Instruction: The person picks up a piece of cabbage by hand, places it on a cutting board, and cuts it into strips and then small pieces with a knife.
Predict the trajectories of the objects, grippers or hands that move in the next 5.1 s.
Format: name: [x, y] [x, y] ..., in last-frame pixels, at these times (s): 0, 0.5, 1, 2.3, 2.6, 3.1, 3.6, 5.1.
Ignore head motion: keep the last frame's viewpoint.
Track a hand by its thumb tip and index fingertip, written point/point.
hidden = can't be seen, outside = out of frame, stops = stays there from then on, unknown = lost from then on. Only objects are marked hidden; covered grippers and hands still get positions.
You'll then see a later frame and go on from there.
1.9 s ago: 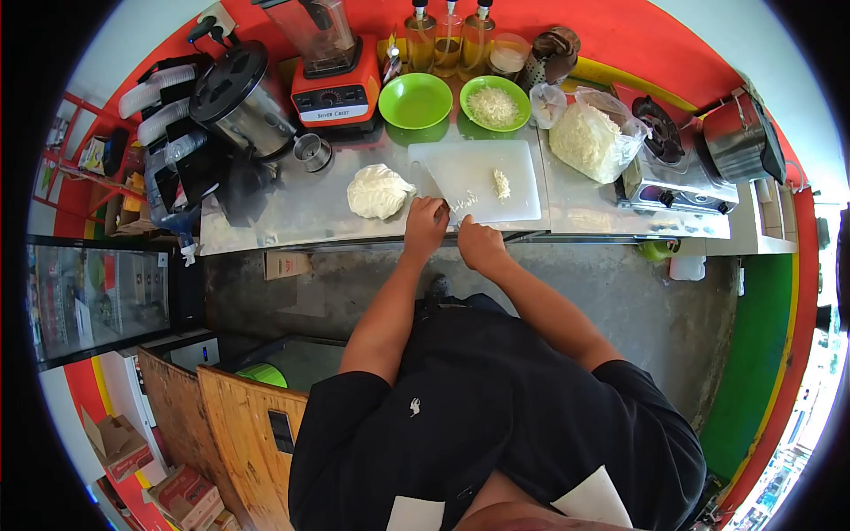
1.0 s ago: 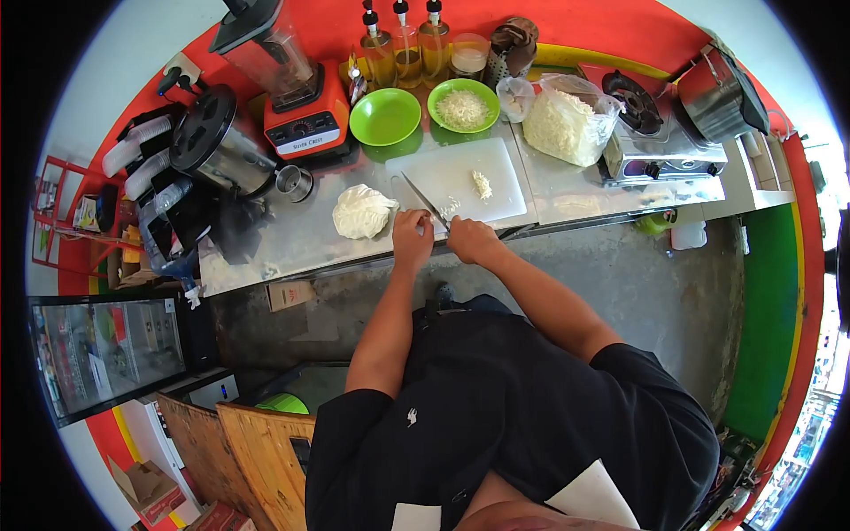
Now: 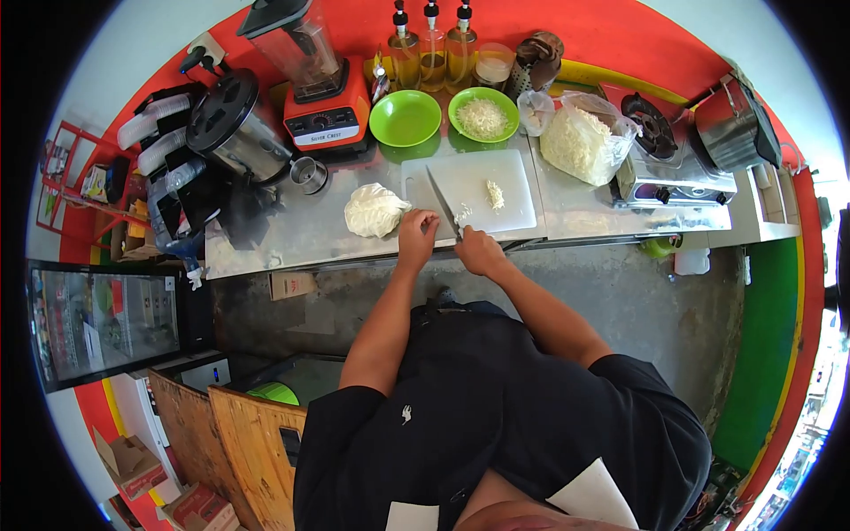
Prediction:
kitchen knife: [448, 211] [458, 227] [495, 211] [440, 238] [438, 234] [455, 218] [484, 228] [478, 222]
cabbage leaf strip: hidden hidden hidden [355, 203] [327, 200] [348, 238] [423, 216] [428, 219]
left hand: [439, 220]/[436, 219] [433, 216]/[431, 219] [438, 224]/[434, 226] [357, 210]/[352, 207] [329, 204]/[327, 205] [348, 230]/[348, 228] [454, 211]/[448, 205] [466, 214]/[466, 214]
right hand: [461, 246]/[470, 241] [477, 260]/[486, 253] [498, 243]/[510, 242] [454, 254]/[458, 244] [456, 253]/[459, 242] [477, 246]/[481, 240] [500, 258]/[505, 256] [489, 254]/[502, 254]

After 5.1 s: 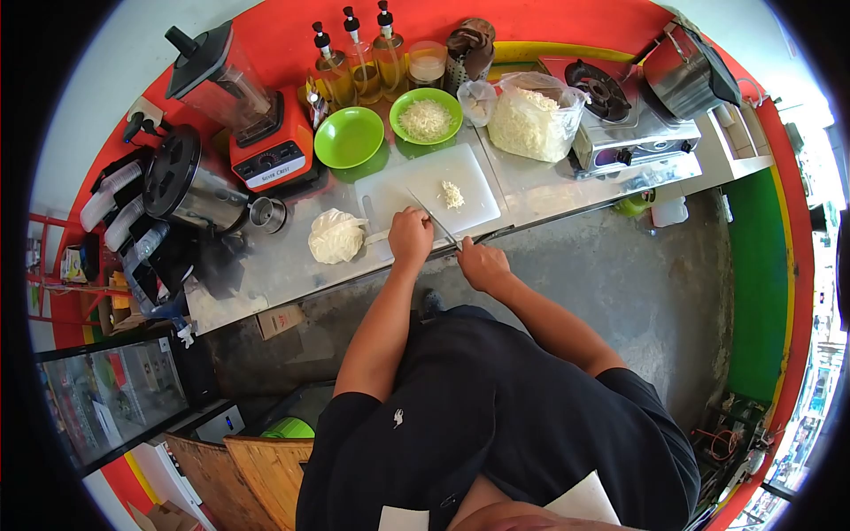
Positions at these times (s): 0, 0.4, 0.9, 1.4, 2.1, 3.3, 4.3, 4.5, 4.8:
kitchen knife: [440, 226] [435, 222] [431, 222] [429, 218] [424, 218] stops
right hand: [458, 255]/[470, 253] [451, 252]/[463, 250] [448, 249]/[458, 246] [442, 244]/[455, 242] [439, 248]/[452, 245] [442, 246]/[448, 241] [436, 246]/[446, 240] [443, 257]/[451, 248] [439, 250]/[452, 244]

